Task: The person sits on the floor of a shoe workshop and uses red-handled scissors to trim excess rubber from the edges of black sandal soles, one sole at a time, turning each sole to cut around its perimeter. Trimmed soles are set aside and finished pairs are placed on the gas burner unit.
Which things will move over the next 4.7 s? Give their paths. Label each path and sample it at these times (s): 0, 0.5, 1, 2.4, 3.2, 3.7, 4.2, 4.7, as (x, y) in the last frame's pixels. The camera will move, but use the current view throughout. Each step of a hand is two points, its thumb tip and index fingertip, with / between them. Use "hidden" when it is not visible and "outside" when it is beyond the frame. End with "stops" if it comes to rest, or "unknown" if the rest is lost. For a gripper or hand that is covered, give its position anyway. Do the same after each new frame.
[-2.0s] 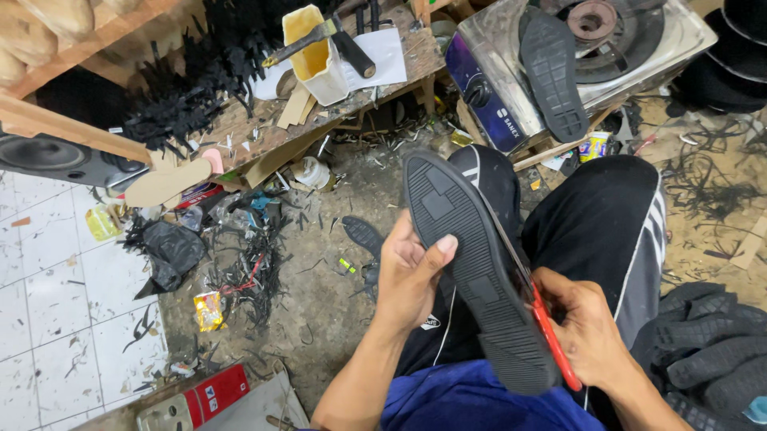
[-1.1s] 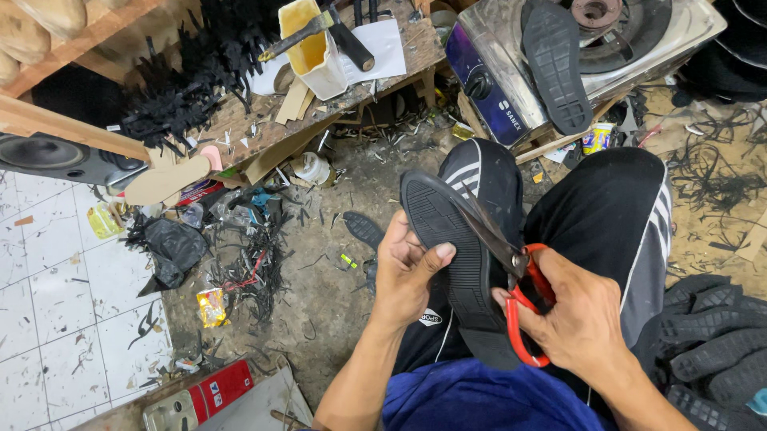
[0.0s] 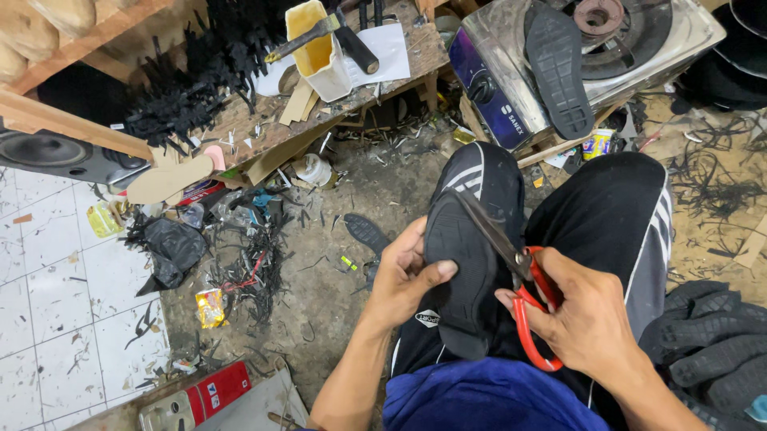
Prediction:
red-handled scissors: (523, 265) (523, 259) (524, 269) (567, 241) (543, 275) (515, 287) (514, 285) (524, 283)
black rubber sole: (463, 269) (451, 266) (434, 262) (439, 256) (414, 206) stops
left hand: (453, 265)/(450, 217) (443, 258)/(443, 222) (427, 260)/(436, 226) (429, 259)/(435, 239) (424, 220)/(408, 188) (433, 234)/(403, 187) (435, 237)/(402, 184) (442, 244)/(412, 185)
right hand: (502, 298)/(541, 283) (505, 299)/(540, 259) (503, 310)/(547, 273) (543, 287)/(558, 281) (510, 303)/(515, 279) (489, 325)/(527, 289) (495, 318)/(530, 295) (506, 305)/(534, 299)

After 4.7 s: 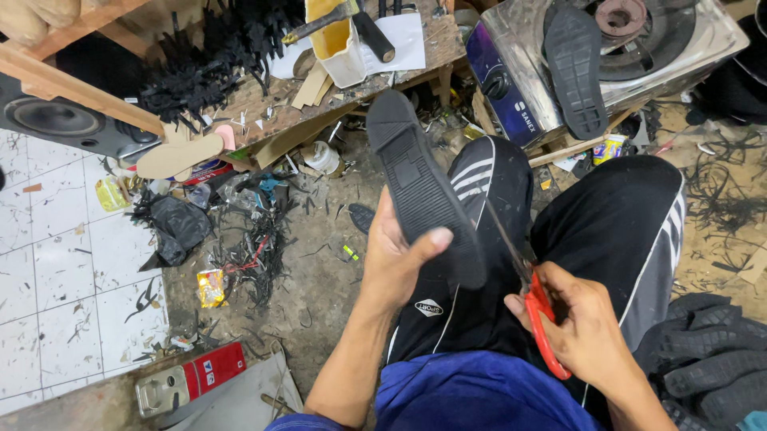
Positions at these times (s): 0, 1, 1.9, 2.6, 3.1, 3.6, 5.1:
red-handled scissors: (527, 280) (504, 284) (506, 290) (510, 268) (529, 260) (503, 265) (524, 294)
black rubber sole: (423, 192) (417, 199) (420, 232) (460, 267) (456, 248) (456, 246) (421, 251)
left hand: (448, 234)/(422, 173) (447, 239)/(425, 186) (434, 230)/(415, 182) (457, 246)/(439, 196) (427, 230)/(436, 201) (442, 245)/(444, 220) (406, 262)/(431, 223)
right hand: (508, 300)/(536, 297) (491, 310)/(515, 283) (493, 311)/(517, 301) (499, 293)/(524, 276) (508, 283)/(531, 282) (478, 301)/(515, 257) (513, 334)/(560, 310)

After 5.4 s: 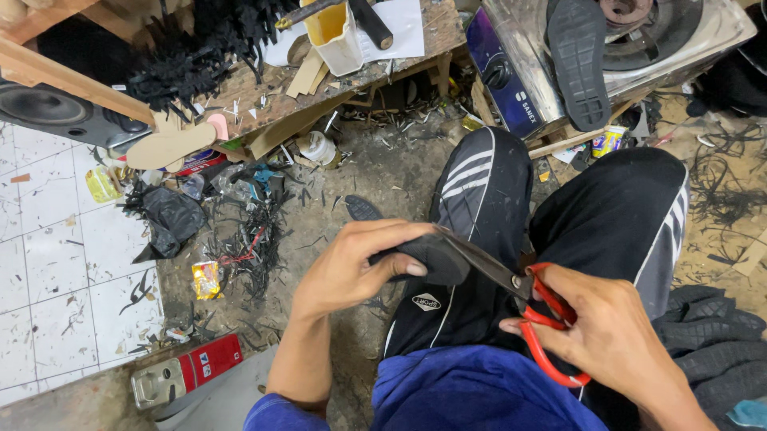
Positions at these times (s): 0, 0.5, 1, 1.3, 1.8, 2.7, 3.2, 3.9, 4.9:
red-handled scissors: (521, 285) (527, 284) (533, 267) (514, 264) (511, 266) (517, 276) (498, 270) (534, 257) (521, 260)
black rubber sole: (429, 257) (422, 237) (383, 189) (417, 194) (419, 199) (394, 172) (413, 211) (373, 198) (385, 250)
left hand: (416, 266)/(436, 228) (429, 242)/(418, 221) (403, 205)/(393, 171) (427, 212)/(411, 172) (431, 218)/(415, 178) (396, 196)/(402, 178) (398, 182)/(425, 187) (439, 237)/(395, 159) (480, 256)/(404, 205)
right hand: (508, 327)/(542, 289) (511, 316)/(542, 287) (511, 298)/(536, 284) (489, 297)/(525, 264) (478, 297)/(524, 256) (493, 311)/(529, 283) (477, 295)/(523, 267) (509, 282)/(539, 268) (500, 294)/(530, 276)

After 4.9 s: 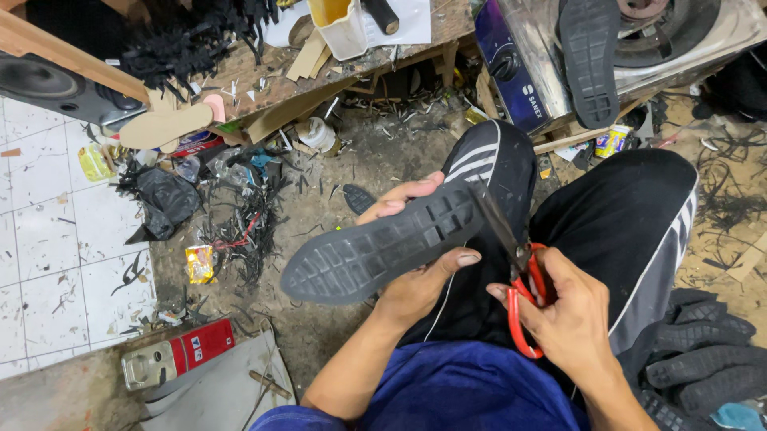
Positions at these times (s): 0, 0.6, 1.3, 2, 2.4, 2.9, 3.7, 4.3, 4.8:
red-handled scissors: (520, 257) (528, 251) (521, 251) (519, 261) (518, 266) (531, 260) (579, 246) (594, 202) (563, 133)
black rubber sole: (383, 243) (365, 213) (354, 226) (370, 196) (379, 195) (411, 198) (326, 170) (393, 188) (393, 188)
left hand: (480, 253)/(405, 197) (400, 212)/(384, 198) (391, 214)/(305, 189) (400, 202)/(361, 147) (406, 201)/(370, 149) (427, 212)/(421, 188) (328, 170)/(307, 142) (422, 199)/(423, 185) (573, 122)/(591, 103)
right hand: (497, 291)/(529, 275) (505, 271)/(526, 266) (496, 275)/(535, 264) (504, 287)/(543, 268) (506, 293)/(543, 270) (511, 288)/(543, 271) (552, 269)/(572, 260) (571, 218)/(575, 221) (553, 165)/(572, 151)

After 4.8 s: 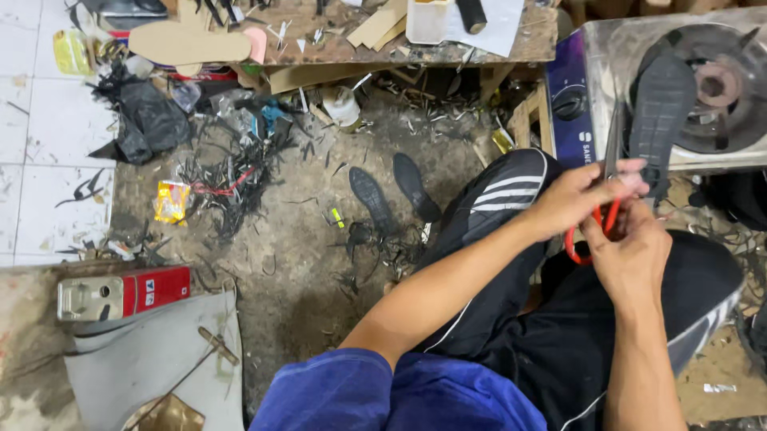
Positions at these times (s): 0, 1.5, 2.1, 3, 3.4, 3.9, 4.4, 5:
red-handled scissors: (605, 189) outside outside outside (722, 345) (677, 380) (688, 365) (735, 339)
black rubber sole: (415, 186) (415, 186) (415, 186) (415, 186) (421, 179) (413, 186) (397, 191) (382, 197)
left hand: (619, 182)/(637, 168) (574, 171)/(590, 161) (583, 167)/(600, 159) (571, 148)/(591, 135) (444, 193)/(443, 185) (439, 201)/(400, 200) (417, 198)/(391, 193) (470, 227)/(474, 207)
right hand: (588, 216)/(610, 209) (711, 231)/(714, 242) (755, 235)/(752, 251) outside/(761, 322) (682, 297)/(680, 307) (691, 350)/(685, 362) (699, 348)/(690, 362) (690, 309)/(680, 320)

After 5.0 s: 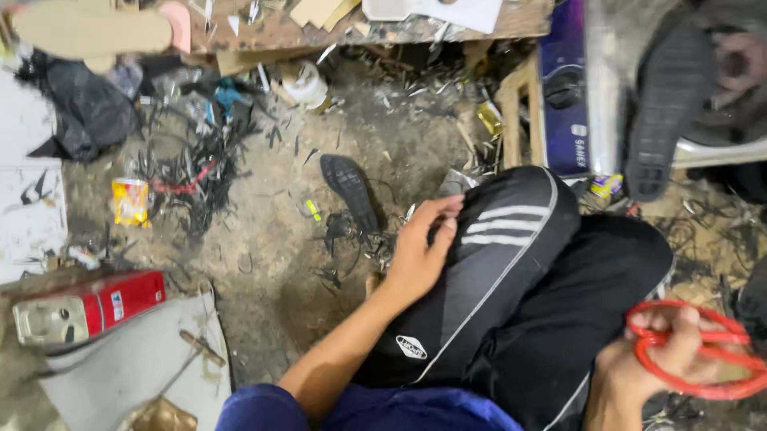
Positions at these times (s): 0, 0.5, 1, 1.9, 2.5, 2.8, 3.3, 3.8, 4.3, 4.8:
red-handled scissors: (731, 353) (720, 323) (735, 244) (729, 325) (640, 360) (629, 368) (549, 397) (535, 418) (535, 398) (542, 392)
black rubber sole: (666, 108) (666, 108) (666, 108) (567, 369) (593, 309) (563, 324) (516, 329) (504, 351) (521, 319) (551, 317)
left hand: (447, 230)/(452, 207) (467, 308)/(478, 265) (438, 266)/(435, 227) (572, 315)/(626, 382) (564, 262)/(620, 268) (550, 301)/(624, 320) (494, 327)/(505, 271) (489, 355)/(505, 295) (505, 317)/(515, 261) (526, 315)/(545, 264)
right hand: (685, 319)/(672, 328) (658, 288)/(676, 300) (660, 213)/(674, 214) (667, 348)/(669, 326) (572, 361)/(572, 350) (543, 384)/(557, 367) (507, 404)/(516, 406) outside/(545, 422) (506, 428)/(539, 401) (524, 426)/(535, 404)

